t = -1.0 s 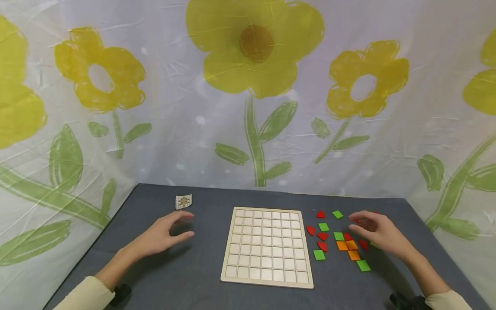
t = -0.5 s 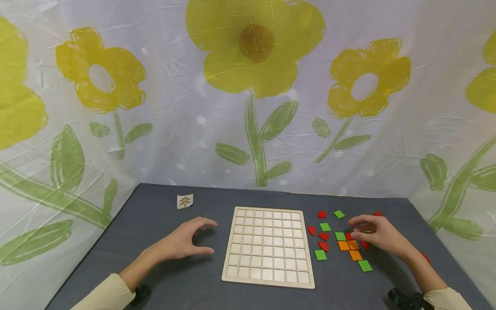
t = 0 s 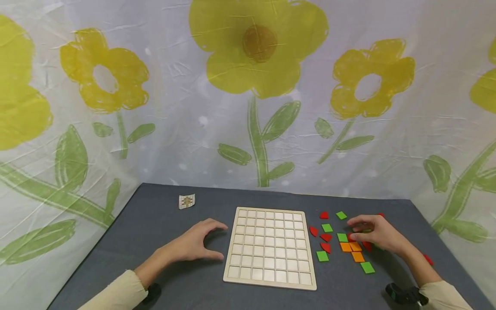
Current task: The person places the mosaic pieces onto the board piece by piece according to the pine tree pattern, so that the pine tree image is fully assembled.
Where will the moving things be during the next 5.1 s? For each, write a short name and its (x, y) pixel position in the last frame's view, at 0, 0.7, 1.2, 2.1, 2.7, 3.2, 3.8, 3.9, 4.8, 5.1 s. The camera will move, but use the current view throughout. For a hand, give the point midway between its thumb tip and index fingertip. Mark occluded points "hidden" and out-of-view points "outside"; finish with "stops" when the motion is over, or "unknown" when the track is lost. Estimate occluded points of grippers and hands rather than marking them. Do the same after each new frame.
small red triangle tile: (361, 222) (361, 222) (361, 222) (361, 219) (362, 215) (356, 221) (344, 229) (341, 229) (325, 233) (312, 229)
left hand: (221, 240) (229, 242) stops
right hand: (341, 228) (349, 214) (350, 217) (351, 219) (352, 215) (347, 219) (336, 224) (333, 225) (318, 231) (304, 226)

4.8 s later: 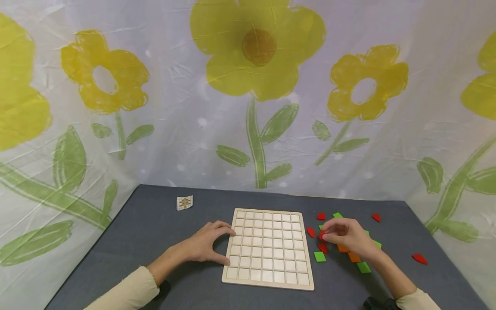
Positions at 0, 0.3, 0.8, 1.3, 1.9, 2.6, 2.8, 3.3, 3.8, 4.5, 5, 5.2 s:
small red triangle tile: (322, 233) (309, 230) (290, 228) (285, 221) (272, 215) (267, 214) stops
right hand: (315, 232) (302, 226) (284, 223) (279, 218) (267, 213) (262, 212) (261, 213) (261, 214) (261, 214) (261, 214) (265, 213) (270, 212)

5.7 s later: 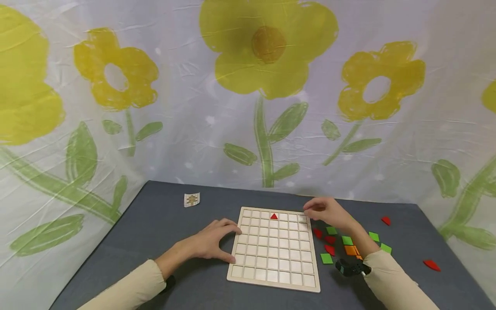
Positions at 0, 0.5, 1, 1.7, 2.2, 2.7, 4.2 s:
right hand: (298, 210) (318, 214) (317, 223) (309, 229) (309, 231) (308, 232) (310, 224)

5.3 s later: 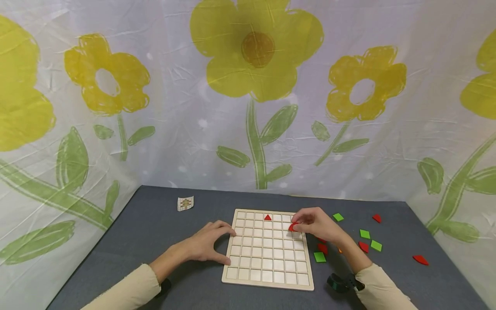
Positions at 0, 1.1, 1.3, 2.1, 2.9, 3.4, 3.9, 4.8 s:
red quarter-circle tile: (293, 227) (273, 224) (271, 223) (260, 223) stops
right hand: (285, 224) (267, 220) (265, 219) (254, 219) (253, 222) (252, 221) (256, 221) (289, 226)

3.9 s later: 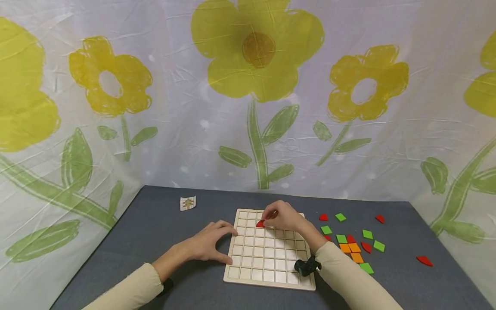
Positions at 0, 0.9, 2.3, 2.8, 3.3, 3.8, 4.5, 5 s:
right hand: (257, 221) (290, 226) (314, 235) stops

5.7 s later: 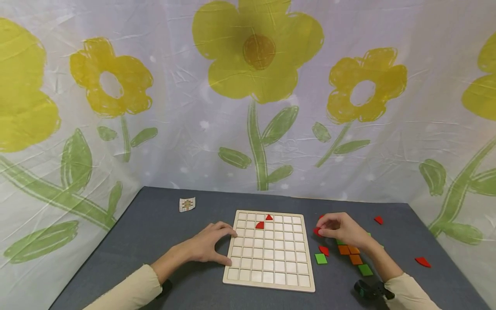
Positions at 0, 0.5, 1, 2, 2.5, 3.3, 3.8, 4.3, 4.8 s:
red quarter-circle tile: (318, 232) (311, 229) (302, 226) (286, 219) (282, 221) (279, 225) stops
right hand: (311, 230) (304, 228) (295, 224) (277, 218) (273, 219) (270, 221) (269, 223) (270, 223) (285, 222)

